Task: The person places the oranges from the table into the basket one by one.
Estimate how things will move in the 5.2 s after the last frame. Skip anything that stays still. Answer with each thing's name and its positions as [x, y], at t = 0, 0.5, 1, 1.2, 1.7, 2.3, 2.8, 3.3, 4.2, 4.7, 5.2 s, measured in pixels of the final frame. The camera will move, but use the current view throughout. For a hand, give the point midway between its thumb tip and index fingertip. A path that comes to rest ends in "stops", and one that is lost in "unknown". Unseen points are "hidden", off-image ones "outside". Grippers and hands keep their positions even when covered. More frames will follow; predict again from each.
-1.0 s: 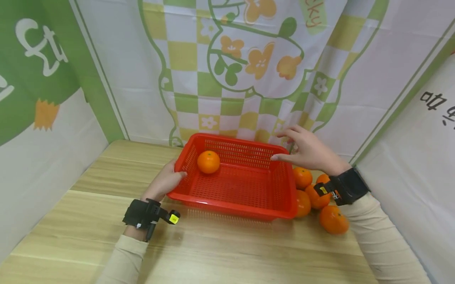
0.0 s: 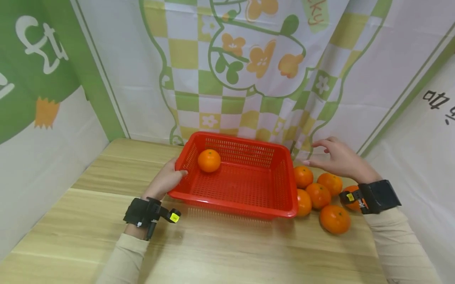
right hand: [301, 155] [308, 162] [311, 168] [312, 169] [313, 171] [312, 174] [311, 176] [311, 179] [309, 183] stops

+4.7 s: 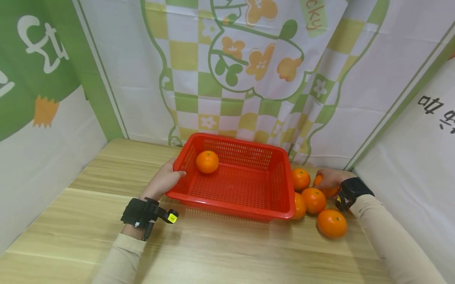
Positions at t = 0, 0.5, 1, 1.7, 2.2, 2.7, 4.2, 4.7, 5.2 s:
orange: [325, 185] [325, 184] [328, 180] [330, 174] [328, 169] [324, 165] [295, 154] [282, 154] [270, 157]
right hand: [306, 186] [306, 185] [309, 179] [311, 175] [309, 170] [306, 167] [279, 157] [267, 156] [255, 159]

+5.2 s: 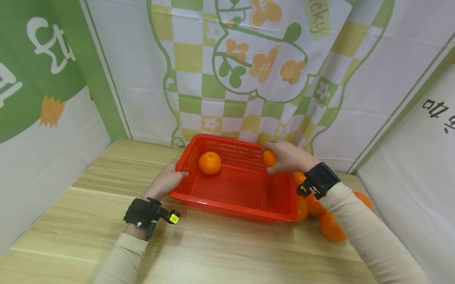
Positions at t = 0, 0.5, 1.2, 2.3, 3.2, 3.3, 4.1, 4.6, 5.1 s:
orange: [272, 159] [256, 161] [237, 170] [214, 182] [205, 187] [204, 187] [199, 187] stops
right hand: [257, 160] [242, 165] [225, 174] [204, 186] [194, 190] [193, 190] [189, 190] stops

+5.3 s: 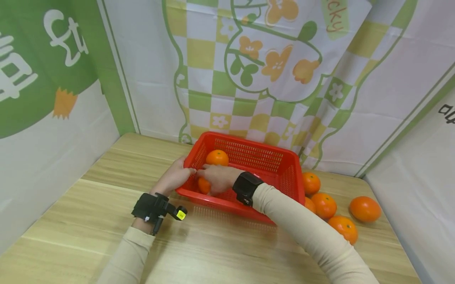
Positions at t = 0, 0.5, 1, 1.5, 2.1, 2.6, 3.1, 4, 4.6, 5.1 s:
right hand: [196, 185] [196, 183] [200, 181] [204, 179] [212, 173] [223, 168] [239, 163] [265, 163] [288, 165] [307, 170]

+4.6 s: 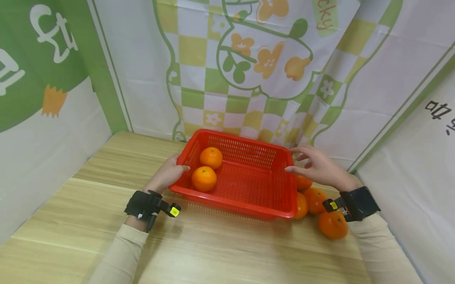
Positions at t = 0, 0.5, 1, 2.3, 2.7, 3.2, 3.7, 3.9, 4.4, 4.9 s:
orange: [355, 203] [355, 203] [355, 203] [355, 203] [355, 203] [357, 208] [354, 208] [355, 208] [354, 203] [357, 193]
right hand: [280, 161] [300, 166] [316, 172] [337, 185] [335, 190] [336, 201] [336, 203] [335, 204] [335, 200] [335, 188]

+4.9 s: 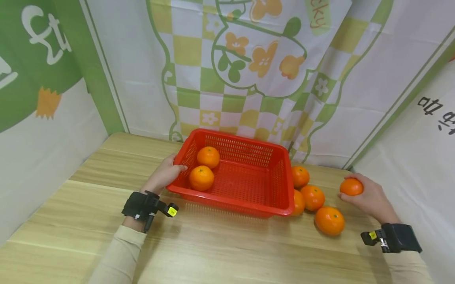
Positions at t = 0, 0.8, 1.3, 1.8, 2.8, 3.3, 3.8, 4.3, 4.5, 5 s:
orange: [352, 189] [340, 174] [330, 168] [318, 163] [291, 152] [282, 147] [270, 143] [257, 143] [253, 143] [243, 145]
right hand: [331, 185] [320, 172] [312, 166] [300, 162] [274, 153] [265, 147] [253, 143] [240, 145] [235, 145] [228, 148]

